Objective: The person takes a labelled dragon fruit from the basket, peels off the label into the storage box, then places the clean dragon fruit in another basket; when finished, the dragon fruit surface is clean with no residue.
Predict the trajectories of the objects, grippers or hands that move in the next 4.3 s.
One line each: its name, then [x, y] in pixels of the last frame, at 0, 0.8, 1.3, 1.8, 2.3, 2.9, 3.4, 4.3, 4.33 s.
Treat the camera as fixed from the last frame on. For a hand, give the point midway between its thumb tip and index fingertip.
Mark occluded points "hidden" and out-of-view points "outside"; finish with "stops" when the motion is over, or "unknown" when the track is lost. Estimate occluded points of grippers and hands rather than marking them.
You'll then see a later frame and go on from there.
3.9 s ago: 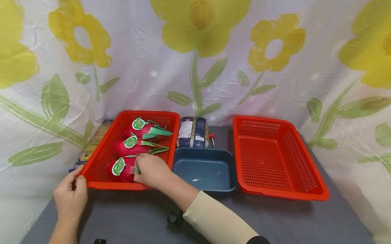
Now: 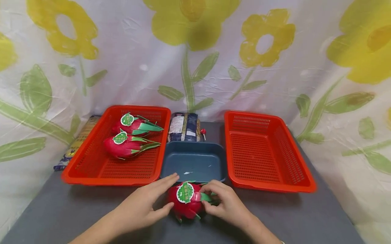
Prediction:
round green and white label: [185, 193] [184, 195] [181, 193] [178, 191] [183, 172] [188, 164] [190, 173] stops
left hand: [175, 191] [181, 196] [179, 196] stops
right hand: [197, 197] [183, 188] [178, 186] [173, 184] [181, 167] [186, 162] [189, 173] [189, 159] [191, 158]

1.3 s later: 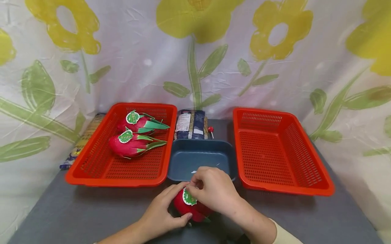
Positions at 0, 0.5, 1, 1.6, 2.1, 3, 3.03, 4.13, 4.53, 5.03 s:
pink dragon fruit: [193, 207] [193, 206] [197, 203] [197, 202] [197, 202] [198, 203] [198, 203] [200, 204] [199, 205] [201, 210]
round green and white label: [189, 196] [186, 194] [191, 174] [196, 164] [197, 174] stops
left hand: [187, 198] [186, 196] [186, 195] [186, 196] [186, 196] [186, 196] [186, 196] [188, 198] [188, 201] [191, 205]
right hand: [186, 188] [181, 186] [189, 168] [194, 162] [197, 173] [197, 159] [199, 158] unknown

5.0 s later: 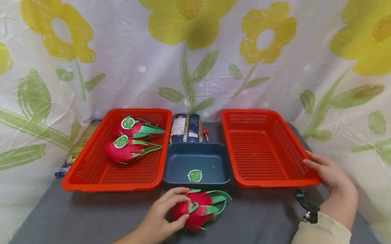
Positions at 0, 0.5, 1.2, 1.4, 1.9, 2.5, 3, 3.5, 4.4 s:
pink dragon fruit: [197, 210] [198, 195] [241, 145] [251, 149] [259, 163] [259, 168] [255, 169] stops
left hand: [187, 206] [182, 187] [227, 141] [239, 142] [254, 158] [250, 168] [229, 145] [153, 118] [74, 150]

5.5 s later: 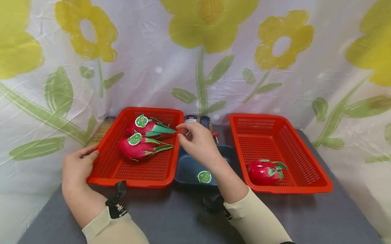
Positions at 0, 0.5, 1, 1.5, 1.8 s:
pink dragon fruit: [139, 148] [138, 148] [136, 150] [131, 140] [137, 129]
round green and white label: [134, 139] [135, 139] [134, 143] [132, 130] [140, 119]
right hand: [174, 133] [145, 139] [145, 146] [145, 134] [152, 125]

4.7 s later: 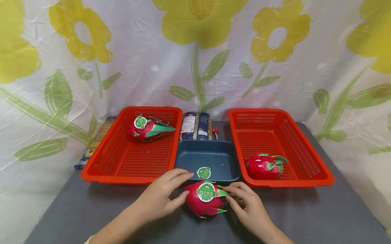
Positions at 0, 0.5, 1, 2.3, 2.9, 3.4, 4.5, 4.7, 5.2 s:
round green and white label: [206, 192] [207, 193] [202, 195] [200, 160] [210, 160] [213, 164] stops
left hand: [188, 184] [200, 196] [199, 198] [194, 196] stops
right hand: [218, 193] [218, 193] [203, 192] [200, 161] [208, 159] [213, 164] [203, 152] [213, 147] [258, 131]

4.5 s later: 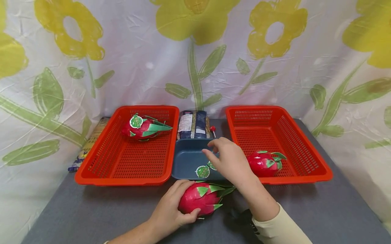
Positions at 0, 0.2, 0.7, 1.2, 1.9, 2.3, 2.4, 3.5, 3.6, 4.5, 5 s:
pink dragon fruit: [201, 199] [201, 199] [198, 201] [199, 202] [199, 198] [215, 170] [223, 160] [258, 141] stops
left hand: [195, 197] [196, 198] [194, 197] [193, 195] [189, 188] [204, 159] [213, 149] [253, 135] [252, 138] [245, 127] [192, 120]
right hand: [202, 151] [212, 145] [257, 129] [300, 137] [300, 146] stops

